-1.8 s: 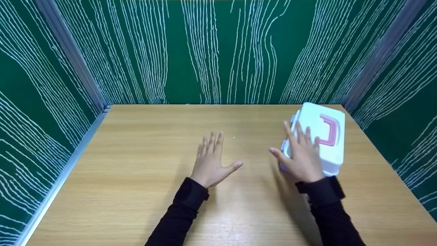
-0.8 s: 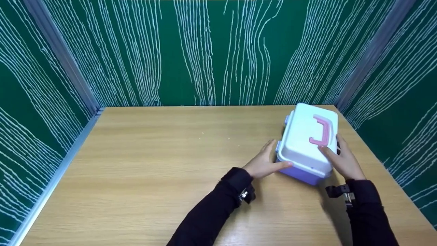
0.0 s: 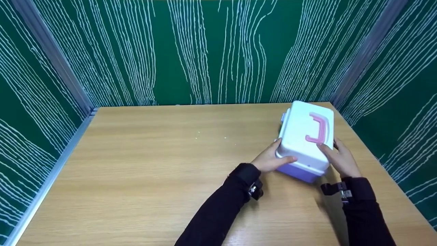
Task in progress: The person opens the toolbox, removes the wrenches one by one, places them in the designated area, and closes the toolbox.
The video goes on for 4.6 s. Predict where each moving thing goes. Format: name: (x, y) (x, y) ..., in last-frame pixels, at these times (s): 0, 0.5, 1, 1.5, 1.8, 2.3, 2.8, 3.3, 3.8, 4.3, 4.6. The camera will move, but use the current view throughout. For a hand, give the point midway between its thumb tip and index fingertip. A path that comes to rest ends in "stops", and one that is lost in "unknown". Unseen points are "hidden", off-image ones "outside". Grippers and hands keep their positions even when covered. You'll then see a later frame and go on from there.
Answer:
purple toolbox with white lid and pink handle: (305, 141) (297, 142) (280, 142) (262, 143) (248, 146) (234, 150) (221, 159) stops
left hand: (298, 145) (290, 146) (270, 143) (252, 145) (239, 148) (223, 151) (209, 162) (208, 162) (235, 160) (248, 172) (248, 172)
right hand: (334, 136) (325, 138) (308, 137) (290, 139) (277, 141) (263, 147) (250, 156) (252, 156) (260, 144) (252, 155) (253, 156)

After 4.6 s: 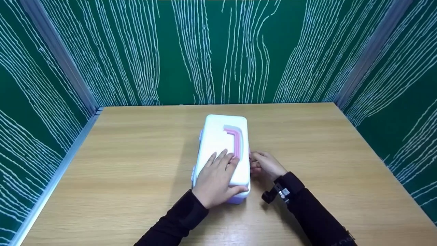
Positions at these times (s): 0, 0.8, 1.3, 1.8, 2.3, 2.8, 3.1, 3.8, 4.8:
right hand: (256, 155) (257, 152) (260, 151) (265, 147) (263, 154) (257, 158) (256, 159) (257, 154) (256, 154)

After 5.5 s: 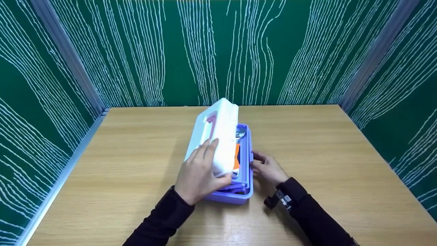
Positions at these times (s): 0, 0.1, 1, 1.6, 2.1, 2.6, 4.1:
purple toolbox with white lid and pink handle: (221, 156) (221, 156) (208, 157) (203, 158) stops
left hand: (233, 155) (228, 152) (165, 143) (160, 157) (160, 168) (162, 173) (175, 123)

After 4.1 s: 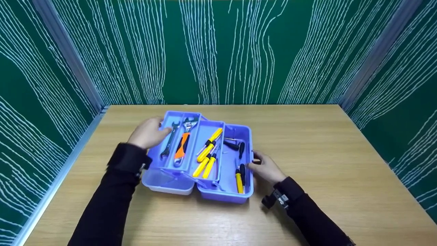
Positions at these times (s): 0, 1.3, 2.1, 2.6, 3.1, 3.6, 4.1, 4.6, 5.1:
silver double open-end wrench: (170, 140) (170, 138) (158, 130) (167, 120) (212, 142) (232, 150) (236, 149) (266, 140) (289, 136)
left hand: (176, 122) (179, 136) (172, 127) (179, 118) (221, 144) (239, 155) (245, 157) (207, 145) (166, 139)
right hand: (256, 156) (257, 157) (257, 157) (264, 141) (241, 150) (238, 157) (246, 153) (274, 139) (296, 134)

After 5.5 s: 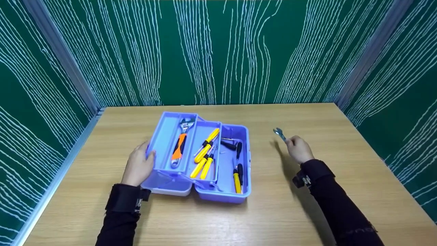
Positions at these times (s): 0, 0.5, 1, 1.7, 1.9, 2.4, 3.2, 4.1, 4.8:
silver double open-end wrench: (289, 143) (285, 152) (282, 153) (280, 156) stops
left hand: (161, 143) (157, 144) (157, 145) (157, 145) (157, 145) (157, 145) (163, 139) (193, 139) (192, 142)
right hand: (295, 140) (292, 150) (292, 153) (291, 162) (285, 153) (259, 148) (253, 155) stops

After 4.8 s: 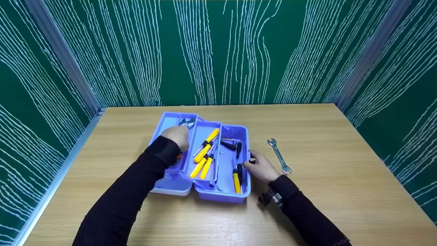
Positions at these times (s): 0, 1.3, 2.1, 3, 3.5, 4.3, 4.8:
adjustable wrench with orange handle: (181, 142) (175, 133) (204, 129) (240, 149) (253, 148) (303, 138) (312, 144)
left hand: (192, 142) (189, 129) (213, 129) (247, 155) (238, 152) (162, 139) (154, 144)
right hand: (253, 156) (253, 155) (257, 138) (243, 151) (260, 143) (306, 132) (315, 142)

